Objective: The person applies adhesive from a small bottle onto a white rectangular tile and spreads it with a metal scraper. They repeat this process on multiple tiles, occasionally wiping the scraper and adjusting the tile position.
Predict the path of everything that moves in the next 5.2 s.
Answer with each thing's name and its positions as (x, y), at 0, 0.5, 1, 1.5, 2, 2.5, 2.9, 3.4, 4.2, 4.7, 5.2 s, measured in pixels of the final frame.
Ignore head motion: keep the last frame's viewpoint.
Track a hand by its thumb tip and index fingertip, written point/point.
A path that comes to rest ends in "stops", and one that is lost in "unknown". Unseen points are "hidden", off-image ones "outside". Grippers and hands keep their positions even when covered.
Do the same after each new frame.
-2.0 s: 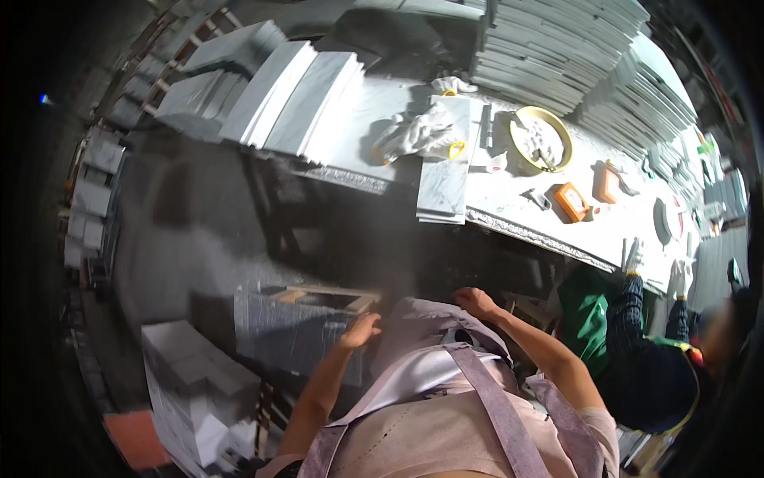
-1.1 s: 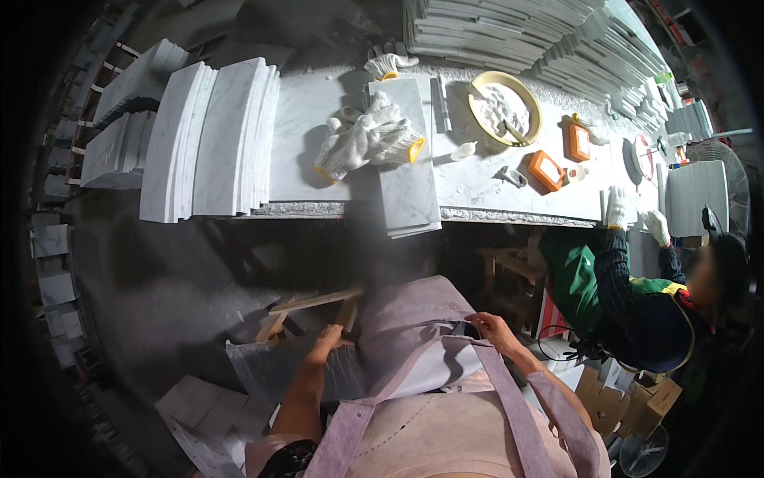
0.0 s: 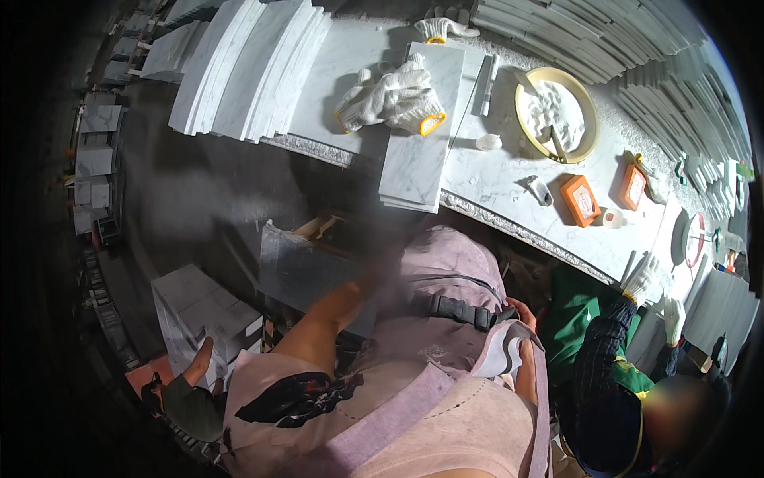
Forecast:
left hand: (403, 270)/(403, 258) (346, 150)/(347, 141) (353, 119)/(343, 114) (315, 109)/(337, 94) (321, 109)/(325, 86) (323, 131)/(328, 111) (328, 128)/(342, 126) (380, 126)/(409, 129) (381, 108)/(420, 130) (339, 92)/(383, 98) (330, 100)/(384, 95)
right hand: (512, 306)/(508, 300) (488, 266)/(485, 254) (370, 152)/(374, 136) (322, 120)/(347, 93) (344, 103)/(353, 97) (333, 102)/(340, 102) (319, 158)/(331, 150) (320, 174)/(333, 168) (308, 176)/(318, 165) (304, 181)/(314, 173) (283, 204)/(289, 194)

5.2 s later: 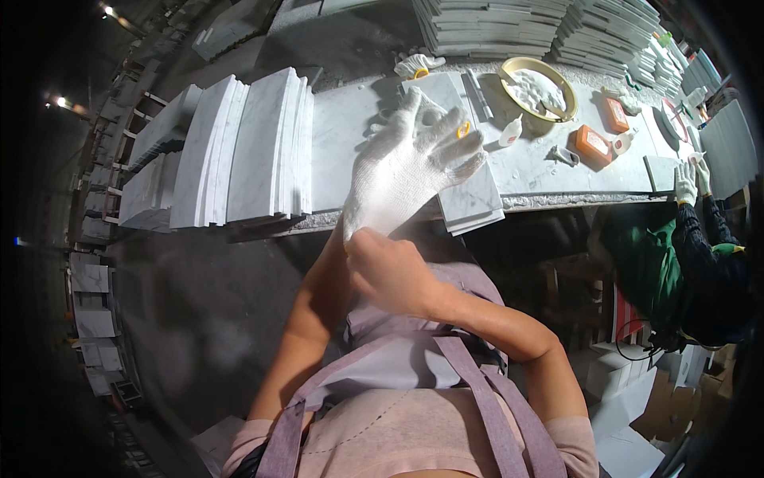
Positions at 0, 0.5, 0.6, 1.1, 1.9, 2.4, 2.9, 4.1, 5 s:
left hand: (389, 106)/(435, 92) (433, 134)/(421, 127) (452, 133)/(427, 118) (431, 160)/(422, 138) (408, 134)/(396, 133) (416, 212)/(413, 204) (436, 266)/(447, 248) (474, 273)/(439, 277) (292, 158)/(262, 136)
right hand: (350, 269)/(356, 252) (520, 196)/(501, 208) (536, 195)/(518, 222) (692, 349)/(644, 399) (470, 259)/(459, 251) (422, 236)/(411, 231) (441, 220)/(436, 209) (385, 195)/(366, 195) (487, 243)/(456, 285)

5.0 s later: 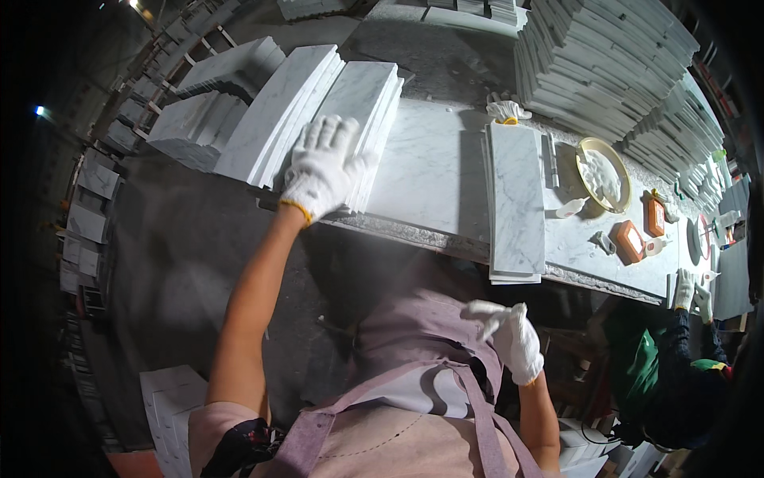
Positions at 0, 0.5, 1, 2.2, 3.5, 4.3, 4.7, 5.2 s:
left hand: (373, 154)/(346, 119) (405, 304)/(407, 288) (312, 343)/(315, 331) (354, 316)/(351, 314) (511, 246)/(508, 231) (467, 206)/(470, 186) (462, 207)/(465, 187) (468, 208)/(470, 188)
right hand: (524, 301)/(480, 330) (525, 357)/(517, 355) (501, 372)/(486, 381) (503, 364)/(510, 362) (525, 336)/(511, 346) (505, 378)/(508, 373) (512, 371)/(506, 372) (514, 368)/(510, 368)

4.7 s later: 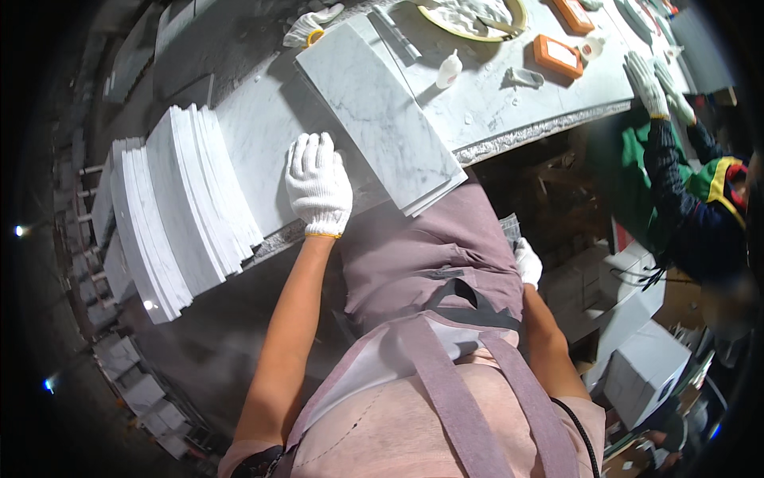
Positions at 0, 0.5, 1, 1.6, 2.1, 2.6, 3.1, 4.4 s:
small translucent adhesive bottle: (449, 71) (449, 71) (449, 71) (449, 71) (449, 71) (451, 74) (336, 110) (328, 130)
flat metal scraper: (498, 25) (498, 25) (498, 25) (498, 25) (498, 25) (498, 25) (495, 23) (460, 59)
wooden stool with gray seat: (510, 232) (516, 224) hidden hidden hidden (524, 243) stops
left hand: (337, 156)/(324, 137) (342, 154)/(328, 135) (373, 138)/(345, 117) (375, 149)/(348, 121) (387, 149)/(369, 116) (456, 88)/(446, 66) (357, 123)/(338, 106) (342, 131)/(321, 121)
right hand: (518, 244)/(514, 246) (517, 243)/(514, 243) (491, 178)/(479, 154) (425, 179)/(437, 138) (482, 189)/(492, 134) (559, 103)/(583, 70) (511, 33)/(511, 20) (494, 65)/(486, 64)

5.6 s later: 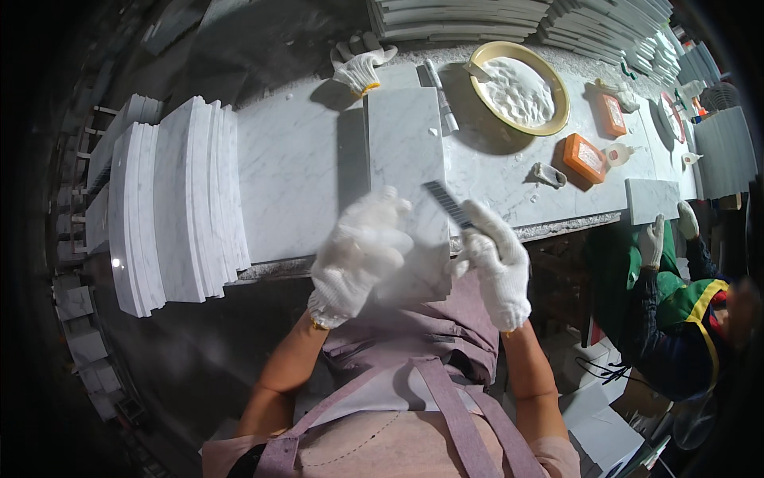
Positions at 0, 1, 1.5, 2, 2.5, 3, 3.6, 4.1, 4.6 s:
small translucent adhesive bottle: (376, 219) (336, 193) (338, 189) (340, 191) (328, 170) (380, 128) (398, 131) (402, 129) (448, 178)
flat metal scraper: (448, 203) (470, 147) (441, 133) (427, 120) (502, 134) (499, 166) (503, 158) (504, 159) (554, 204)
left hand: (384, 257)/(377, 207) (353, 201)/(331, 179) (355, 193)/(336, 174) (357, 194)/(337, 175) (348, 171)/(327, 154) (363, 139)/(374, 107) (366, 133)/(388, 108) (372, 132)/(392, 107) (440, 175)/(439, 141)
right hand: (471, 241)/(469, 209) (488, 174)/(481, 140) (465, 160)/(452, 129) (455, 140)/(437, 123) (508, 164)/(510, 133) (498, 198)/(504, 163) (497, 188)/(511, 158) (499, 188)/(512, 159) (533, 219)/(524, 211)

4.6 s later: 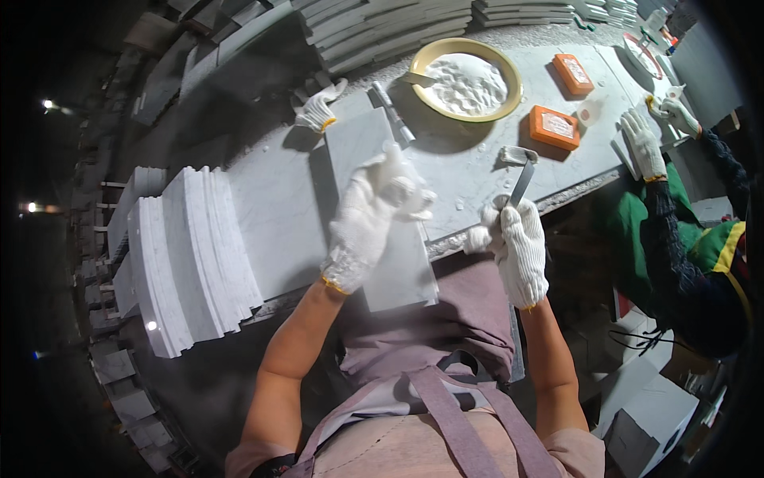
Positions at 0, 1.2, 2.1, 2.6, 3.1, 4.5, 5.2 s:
small translucent adhesive bottle: (403, 189) (488, 245) (483, 244) (483, 245) (484, 245) (486, 245) (491, 247)
flat metal scraper: (522, 184) (516, 207) (484, 205) (479, 203) (480, 201) stops
left hand: (398, 188)/(390, 156) (496, 249)/(495, 247) (482, 254)/(486, 248) (479, 258)/(484, 244) (480, 258)/(483, 246) (490, 253)/(486, 252) (491, 268)/(485, 255)
right hand: (506, 205)/(498, 199) (517, 239)/(520, 213) (498, 242)/(493, 202) (495, 238)/(489, 201) (494, 237)/(489, 198) stops

